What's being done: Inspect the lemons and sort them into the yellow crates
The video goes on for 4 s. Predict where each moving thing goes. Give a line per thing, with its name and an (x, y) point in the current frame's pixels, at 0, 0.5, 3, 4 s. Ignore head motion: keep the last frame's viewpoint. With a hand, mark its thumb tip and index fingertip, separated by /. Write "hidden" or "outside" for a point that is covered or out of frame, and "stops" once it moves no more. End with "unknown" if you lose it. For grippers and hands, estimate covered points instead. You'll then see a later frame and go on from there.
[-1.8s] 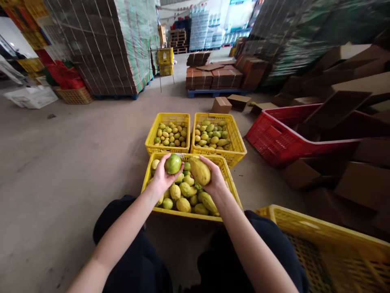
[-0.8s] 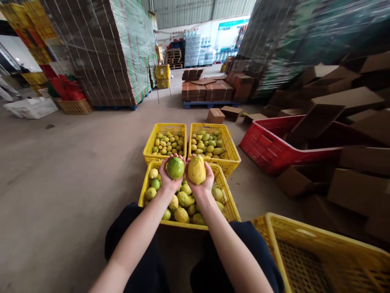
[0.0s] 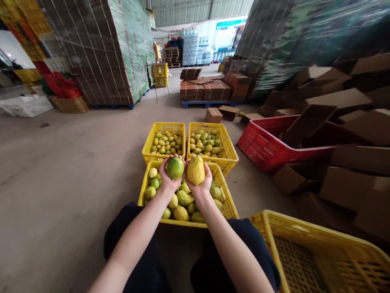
left hand: (170, 158)/(170, 157) (169, 157)/(169, 156) (171, 173)/(169, 175) (160, 164)/(169, 163)
right hand: (201, 163)/(197, 157) (200, 163)/(195, 158) (223, 166)/(224, 161) (215, 168)/(217, 165)

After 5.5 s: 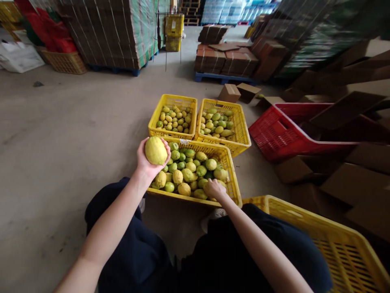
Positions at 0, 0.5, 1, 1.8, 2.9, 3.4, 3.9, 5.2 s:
yellow lemon with a green side: (156, 151) (164, 152) (188, 151) (189, 151) (183, 147) (183, 147) (183, 145) (188, 151)
large yellow-green lemon: (208, 189) (210, 153) (212, 153) (215, 152) (218, 145) (215, 148) (218, 149) (221, 152)
left hand: (150, 138)/(159, 138) (160, 139)/(167, 139) (179, 135)/(193, 140) (181, 136)/(192, 139) (177, 132)/(187, 132) (177, 133)/(183, 136) (179, 136)/(187, 131) (185, 136)/(189, 135)
right hand: (208, 195)/(206, 186) (208, 158)/(212, 153) unknown

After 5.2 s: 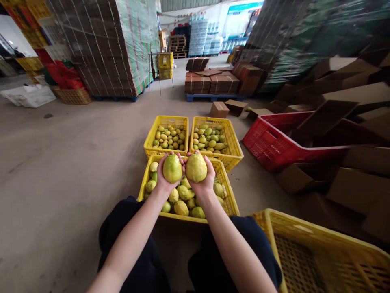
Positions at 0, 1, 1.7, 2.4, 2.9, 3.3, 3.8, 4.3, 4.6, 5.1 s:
yellow lemon with a green side: (172, 168) (173, 169) (172, 172) (169, 182) (168, 187) (168, 185) (172, 171) (173, 171) (173, 171) (167, 163)
large yellow-green lemon: (196, 168) (197, 168) (199, 171) (204, 181) (205, 186) (203, 183) (199, 168) stops
left hand: (169, 154)/(172, 153) (171, 154)/(174, 154) (170, 153)/(173, 156) (161, 157)/(167, 171) (162, 158)/(166, 177) (164, 158)/(168, 172) (169, 156)/(173, 156) (171, 156)/(174, 156) (169, 155)/(174, 155) (158, 152)/(166, 153)
right hand: (203, 155)/(197, 152) (203, 158)/(197, 154) (205, 158)/(199, 156) (208, 165)/(202, 168) (210, 171)/(204, 175) (208, 167)/(202, 170) (204, 156)/(198, 153) stops

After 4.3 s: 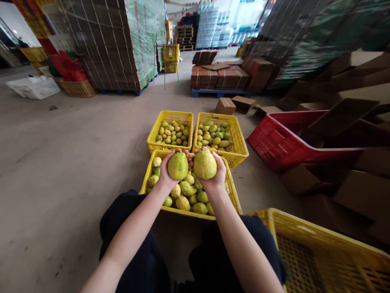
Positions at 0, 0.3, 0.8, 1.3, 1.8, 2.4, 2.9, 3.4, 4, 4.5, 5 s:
yellow lemon with a green side: (178, 166) (177, 166) (171, 158) (173, 158) (172, 161) (176, 163) (172, 158) (177, 162) stops
left hand: (176, 151)/(179, 151) (174, 150)/(179, 150) (163, 146)/(171, 148) (169, 152)/(173, 148) (167, 148)/(174, 147) (172, 147)/(179, 147) (168, 149)/(177, 142) (172, 151)/(176, 147) (173, 150)/(177, 147) (168, 147)/(178, 148) (171, 152)/(178, 148)
right hand: (211, 151)/(204, 149) (211, 151)/(204, 148) (210, 150)/(203, 150) (202, 154)/(199, 153) (204, 152)/(200, 152) (210, 153)/(203, 149) (212, 154)/(205, 147) (211, 155)/(208, 150) (211, 156)/(209, 152) (212, 151)/(204, 149) (207, 158)/(207, 153)

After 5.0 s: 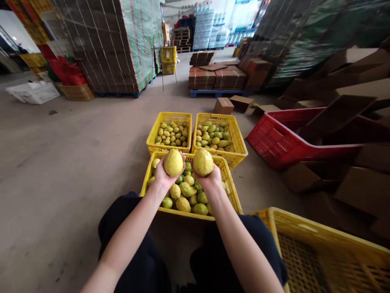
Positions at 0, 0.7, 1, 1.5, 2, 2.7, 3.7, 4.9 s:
yellow lemon with a green side: (173, 163) (172, 164) (173, 161) (172, 160) (170, 158) (173, 160) (176, 161) (162, 153)
large yellow-green lemon: (203, 163) (199, 165) (199, 165) (198, 167) (196, 166) (198, 165) (197, 162) (193, 169)
left hand: (169, 153)/(176, 149) (168, 154)/(175, 152) (167, 151)/(175, 151) (166, 151)/(174, 146) (167, 155)/(176, 147) (167, 151)/(173, 145) (167, 149)/(173, 146) (155, 149)/(158, 141)
right hand: (205, 158)/(205, 153) (203, 155)/(199, 155) (204, 153)/(199, 155) (201, 153)/(200, 155) (201, 155)/(198, 154) (202, 155)/(196, 152) (205, 153)/(201, 148) (197, 163)/(195, 162)

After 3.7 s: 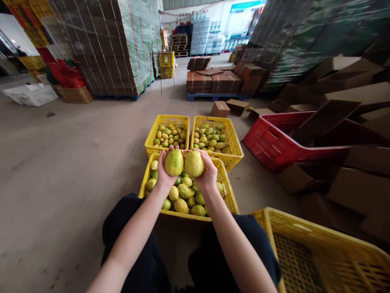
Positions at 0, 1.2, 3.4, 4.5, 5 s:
yellow lemon with a green side: (174, 162) (160, 154) hidden hidden hidden
plump bumpy yellow lemon: hidden hidden hidden (151, 167) (157, 171)
left hand: (165, 150)/(171, 148) (154, 151)/(156, 143) (177, 172)/(174, 174) (142, 153)/(160, 161) (154, 161)/(164, 160)
right hand: (201, 155)/(198, 150) (194, 164)/(193, 163) (223, 161)/(223, 155) (214, 161)/(216, 157) (219, 174)/(219, 174)

